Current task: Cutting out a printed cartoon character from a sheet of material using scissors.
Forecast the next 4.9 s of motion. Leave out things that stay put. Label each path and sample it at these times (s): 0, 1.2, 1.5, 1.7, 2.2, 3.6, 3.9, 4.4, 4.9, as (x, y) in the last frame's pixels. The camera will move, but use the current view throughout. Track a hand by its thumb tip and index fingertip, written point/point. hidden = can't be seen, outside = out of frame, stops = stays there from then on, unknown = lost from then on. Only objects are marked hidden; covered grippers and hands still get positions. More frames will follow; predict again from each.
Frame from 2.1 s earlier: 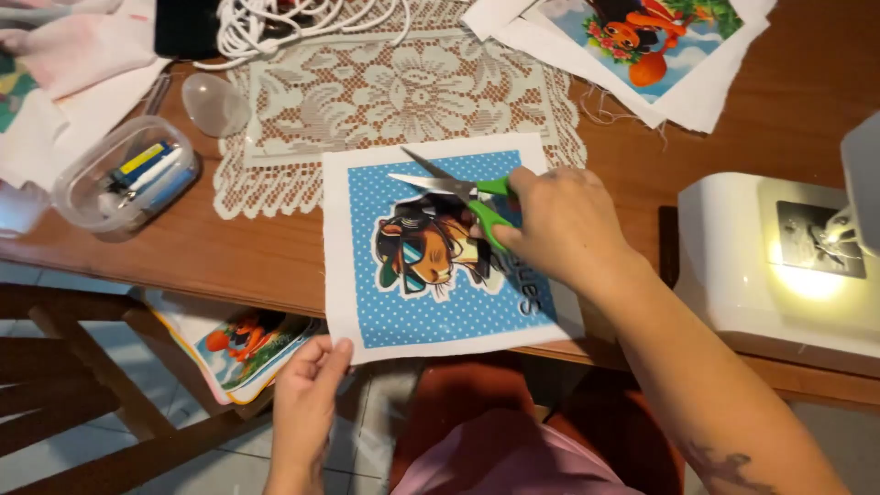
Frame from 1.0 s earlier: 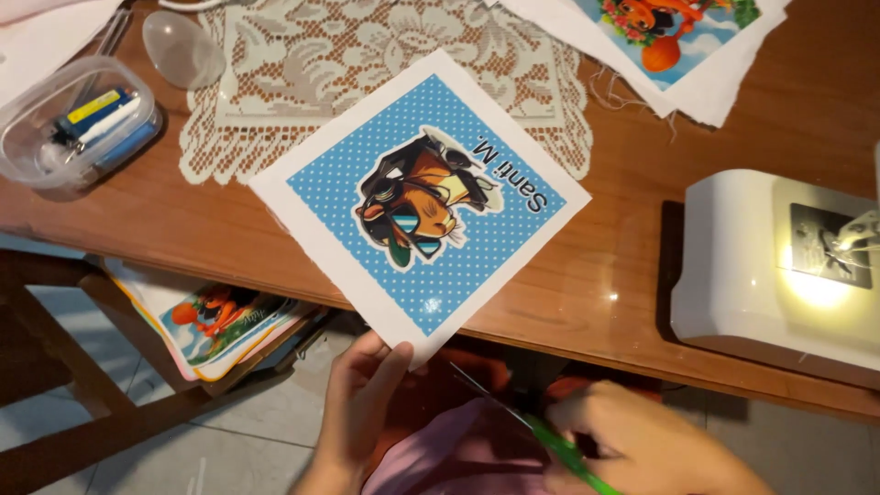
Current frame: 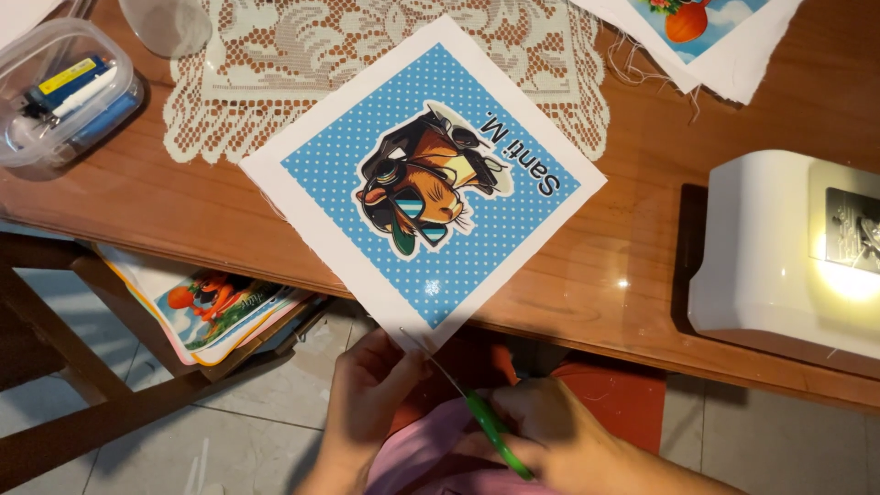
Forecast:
green-handled scissors: (470, 400) (473, 399) (472, 399) (472, 399) (468, 395) (461, 392) (453, 387) (451, 391) (444, 385)
blue polka-dot fabric square with capybara print: (429, 186) (433, 192) (434, 196) (434, 197) (439, 208) (445, 220) stops
left hand: (422, 352)/(428, 348) (433, 365)/(441, 359) (437, 369)/(450, 358) (438, 372)/(445, 367) (445, 386)/(452, 387) (419, 366)/(415, 379) (424, 370)/(427, 374) (431, 373)/(434, 363) (432, 377)/(433, 365)
right hand: (456, 444)/(479, 448) (458, 444)/(508, 451) (458, 442)/(443, 437) (460, 471)/(434, 436) (451, 443)/(499, 446) (442, 435)/(502, 447) (440, 435)/(518, 436) (432, 431)/(476, 452) (429, 424)/(506, 441)

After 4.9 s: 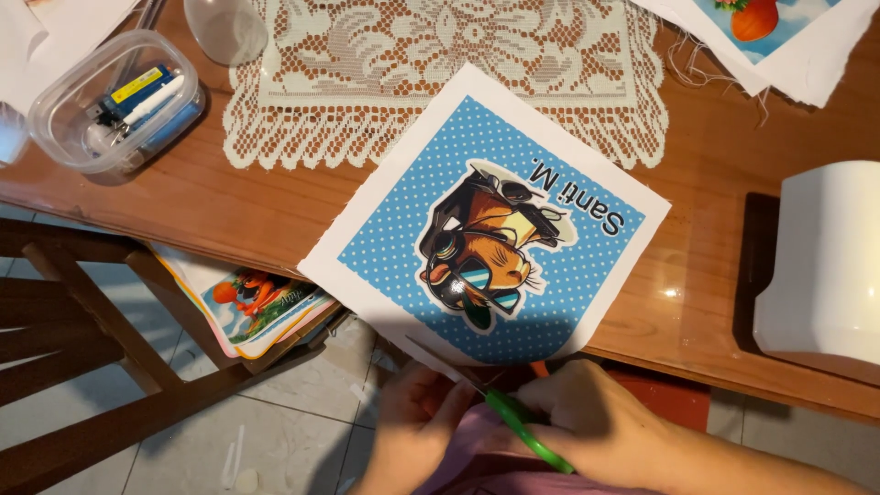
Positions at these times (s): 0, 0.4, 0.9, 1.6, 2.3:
green-handled scissors: (488, 395) (479, 389) (479, 388) (468, 386) (455, 384)
left hand: (473, 384)/(473, 372) (477, 387)/(482, 373) (479, 383)/(484, 371) (482, 390)/(490, 379) (489, 411)/(485, 401)
right hand: (474, 434)/(551, 455) (469, 436)/(552, 440) (472, 427)/(539, 445) (461, 421)/(532, 440) (442, 428)/(519, 442)

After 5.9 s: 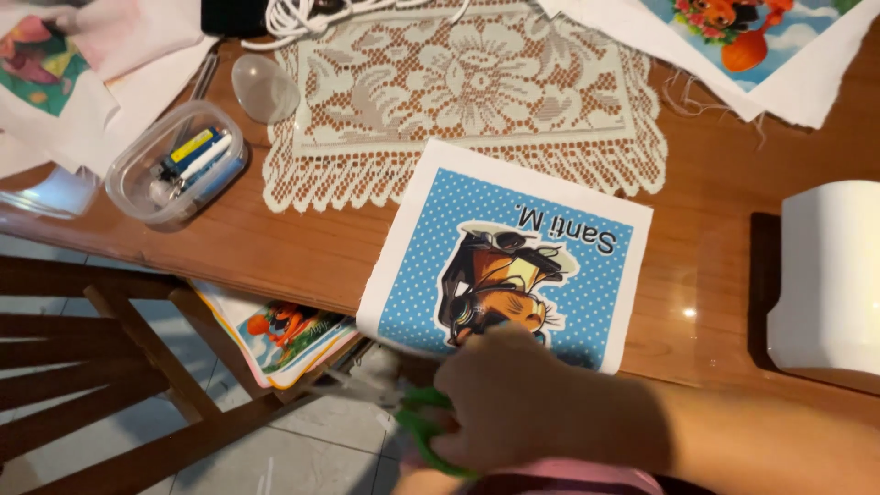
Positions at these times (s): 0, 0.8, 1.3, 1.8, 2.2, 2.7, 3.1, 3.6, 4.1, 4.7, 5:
green-handled scissors: (399, 406) (524, 159) (678, 455) (534, 433) (535, 438) (537, 443) (540, 446) (546, 449) (537, 444) (530, 439) (529, 437)
blue polka-dot fabric square with capybara print: (503, 275) (463, 225) (489, 228) (489, 227) (488, 230) (490, 229) (490, 229) (491, 233) (492, 239) (494, 246) (494, 247)
left hand: (490, 475)/(486, 477) (418, 363)/(430, 363) (464, 373)/(477, 378) (480, 382)/(483, 393) (484, 385)/(479, 403) (485, 392)/(484, 403) (486, 392)/(483, 410) (489, 394)/(479, 420) (494, 403)/(493, 422) (502, 414)/(480, 436) (502, 413)/(481, 432)
right hand: (431, 441)/(476, 420) (523, 204)/(550, 173) outside (527, 478)/(575, 483) (518, 489)/(569, 492) outside/(582, 485) (540, 494)/(587, 492) (546, 494)/(582, 494) (538, 489)/(575, 487) (529, 487)/(562, 486) (530, 486)/(562, 484)

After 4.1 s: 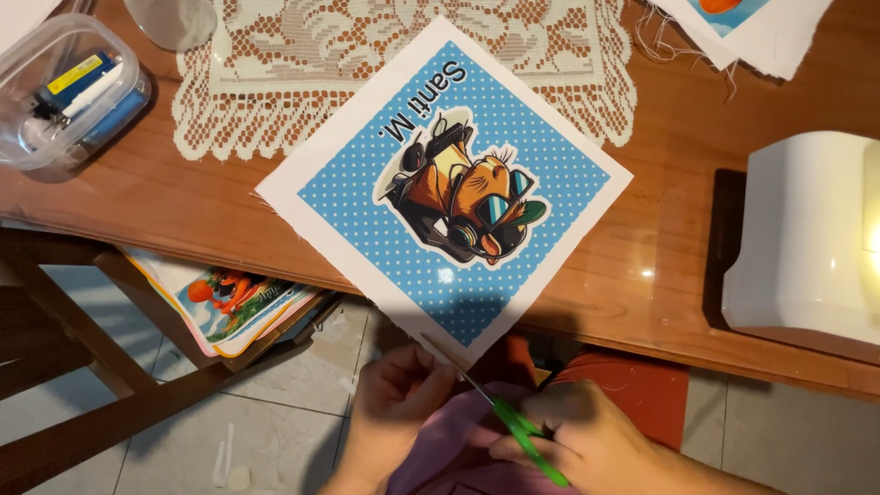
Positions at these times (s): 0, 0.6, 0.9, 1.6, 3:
green-handled scissors: (495, 406) (488, 401) (487, 399) (479, 395) (463, 393)
blue polka-dot fabric square with capybara print: (451, 191) (454, 199) (454, 201) (456, 210) (456, 224)
left hand: (451, 366)/(450, 386) (460, 377)/(436, 400) (460, 376)/(438, 396) (458, 389)/(469, 380) (470, 399)/(489, 383)
right hand: (494, 450)/(531, 446) (485, 450)/(518, 446) (486, 448)/(519, 444) (483, 449)/(533, 441) (468, 446)/(503, 440)

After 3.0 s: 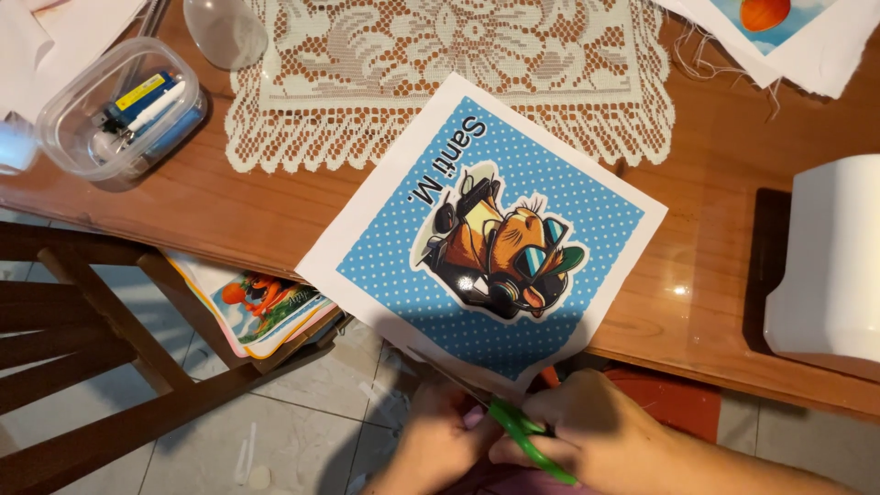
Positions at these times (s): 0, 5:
green-handled scissors: (491, 404) (390, 355)
left hand: (498, 411)/(517, 396) (529, 425)/(518, 395)
right hand: (496, 458)/(531, 454) (387, 399)/(462, 377)

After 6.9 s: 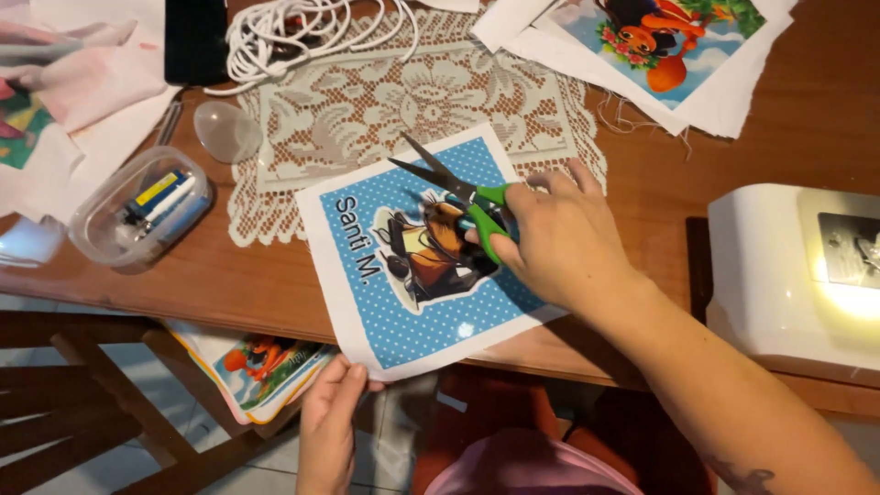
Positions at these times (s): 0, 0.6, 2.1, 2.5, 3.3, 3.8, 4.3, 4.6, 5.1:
green-handled scissors: (466, 195) (545, 447) (504, 451) (508, 454) (502, 448) (495, 442) (496, 441) (487, 433) (485, 436)
blue polka-dot fabric square with capybara print: (429, 252) (445, 241) (444, 251) (444, 253) (449, 258) (451, 264) (454, 267) (457, 269) (457, 275)
left hand: (360, 366)/(378, 363) (420, 381)/(423, 393) (456, 406)/(462, 415) (457, 408)/(465, 411) (461, 416)/(469, 415) (472, 425)/(479, 420) (476, 429)/(456, 450) (477, 436)/(469, 447) (473, 435)/(475, 433)
right hand: (478, 238)/(510, 204) outside/(603, 481) outside/(548, 492) outside (499, 491)/(539, 489) (491, 491)/(516, 481) (498, 490)/(532, 490) (477, 484)/(540, 481) (477, 476)/(541, 483)

